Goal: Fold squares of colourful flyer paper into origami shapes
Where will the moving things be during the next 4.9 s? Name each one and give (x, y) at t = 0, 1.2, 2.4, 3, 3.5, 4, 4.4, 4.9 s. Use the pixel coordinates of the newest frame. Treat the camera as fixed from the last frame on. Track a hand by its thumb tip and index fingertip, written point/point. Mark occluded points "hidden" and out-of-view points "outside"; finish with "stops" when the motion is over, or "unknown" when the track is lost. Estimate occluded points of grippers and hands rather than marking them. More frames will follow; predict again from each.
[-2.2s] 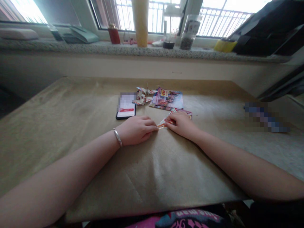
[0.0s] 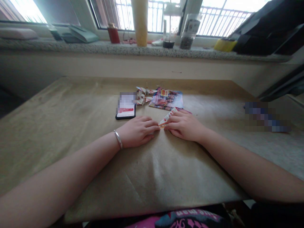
left hand: (153, 136)/(160, 130) (148, 134)/(156, 131) (147, 132)/(154, 132) (143, 132)/(148, 134) stops
right hand: (169, 129)/(165, 130) (172, 128)/(165, 129) (179, 126)/(172, 130) (174, 126)/(169, 129) (178, 126)/(172, 129) (182, 126)/(175, 129) (185, 125)/(177, 129) (187, 125)/(180, 129)

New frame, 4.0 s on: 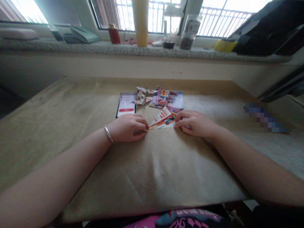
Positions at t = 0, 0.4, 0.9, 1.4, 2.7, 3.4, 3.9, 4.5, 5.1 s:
colourful flyer paper square: (164, 118) (165, 119) (166, 119) (166, 119) (161, 123) (163, 125) (165, 125) (161, 127) (161, 129)
left hand: (144, 132)/(147, 134) (144, 132)/(146, 134) (143, 132)/(146, 135) (142, 133)/(145, 136) (149, 133)/(156, 129) (150, 138)/(160, 132) (150, 133)/(159, 132) (154, 134)/(157, 130) (153, 131)/(157, 113)
right hand: (182, 126)/(175, 129) (184, 125)/(177, 129) (187, 126)/(180, 129) (188, 125)/(182, 129) (175, 124)/(169, 120) (175, 121)/(169, 117) (177, 118)/(180, 126) (164, 126)/(162, 123) (162, 127)/(159, 123)

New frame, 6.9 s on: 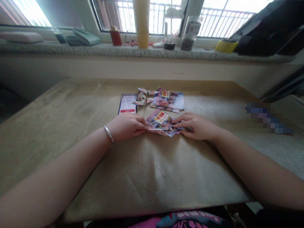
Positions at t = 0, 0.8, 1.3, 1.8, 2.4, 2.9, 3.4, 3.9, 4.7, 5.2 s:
colourful flyer paper square: (161, 124) (161, 118) (160, 118) (163, 126) (161, 122) (159, 122) (158, 122) (157, 121) (159, 117) (159, 117)
left hand: (146, 130)/(149, 132) (149, 124)/(147, 117) (147, 123)/(150, 111) (149, 125)/(152, 128) (147, 123)/(148, 125) (153, 139)/(159, 133) (155, 143)/(155, 138) (152, 142)/(149, 136) (154, 125)/(150, 130) (152, 124)/(149, 127)
right hand: (181, 131)/(172, 129) (170, 124)/(174, 120) (177, 122)/(177, 123) (177, 128)/(177, 129) (176, 128)/(176, 130) (175, 130)/(172, 130) (172, 130)/(170, 132) (171, 129)/(171, 132) (172, 128)/(171, 130) (172, 126)/(169, 126)

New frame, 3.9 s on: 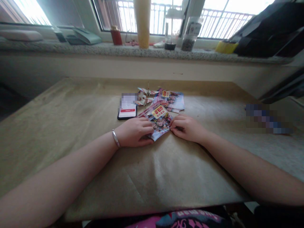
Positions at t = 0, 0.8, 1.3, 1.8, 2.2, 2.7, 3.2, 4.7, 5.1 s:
left hand: (154, 141)/(150, 136) (156, 125)/(151, 129) (153, 124)/(150, 127) (152, 124)/(148, 125) (152, 123)/(149, 122) (156, 129)/(153, 127) (155, 129)/(153, 126) (157, 130)/(159, 126) (158, 133)/(162, 125)
right hand: (172, 129)/(172, 132) (173, 128)/(172, 130) (173, 126)/(170, 126) (171, 126)/(166, 126) (171, 126)/(166, 125) (172, 125)/(164, 124) (171, 125)/(164, 124) (171, 126)/(165, 125) (173, 126)/(171, 126)

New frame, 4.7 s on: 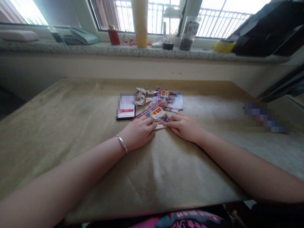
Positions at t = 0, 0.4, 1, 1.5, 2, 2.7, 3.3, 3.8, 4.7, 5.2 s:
left hand: (155, 131)/(157, 127) (156, 134)/(160, 126) (159, 136)/(162, 126) (158, 136)/(162, 128) (158, 137)/(162, 128) (157, 138)/(162, 128) (157, 138)/(162, 128) (156, 138)/(161, 128) (157, 139)/(162, 128) (156, 138)/(165, 130)
right hand: (169, 126)/(163, 125) (172, 126)/(169, 127) (173, 125)/(169, 126) (171, 127)/(165, 128) (171, 128)/(164, 129) (177, 128)/(168, 128) (184, 125)/(173, 127) (188, 124)/(178, 126) (177, 129)/(169, 129) (174, 129)/(165, 129)

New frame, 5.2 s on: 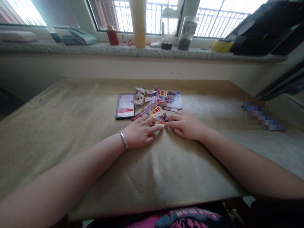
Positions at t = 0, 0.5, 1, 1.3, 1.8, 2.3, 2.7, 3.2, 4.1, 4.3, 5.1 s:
colourful flyer paper square: (157, 116) (157, 117) (157, 117) (157, 117) (157, 118) (157, 118) (158, 117) (161, 116) (162, 118) (162, 118) (167, 123)
left hand: (155, 136)/(164, 128) (153, 134)/(161, 129) (149, 133)/(155, 133) (147, 132)/(154, 133) (145, 133)/(149, 136) (143, 134)/(146, 137) (139, 135)/(146, 139) (150, 135)/(158, 132) (143, 132)/(150, 136) (143, 132)/(149, 136) (151, 137)/(158, 132)
right hand: (172, 127)/(164, 127) (173, 127)/(165, 127) (174, 127)/(165, 128) (173, 127)/(165, 128) (174, 127)/(166, 128) (175, 127)/(166, 129) (175, 126)/(167, 129) (171, 130)/(163, 130) (177, 127)/(172, 131) (180, 126)/(176, 131) (180, 117)/(171, 111)

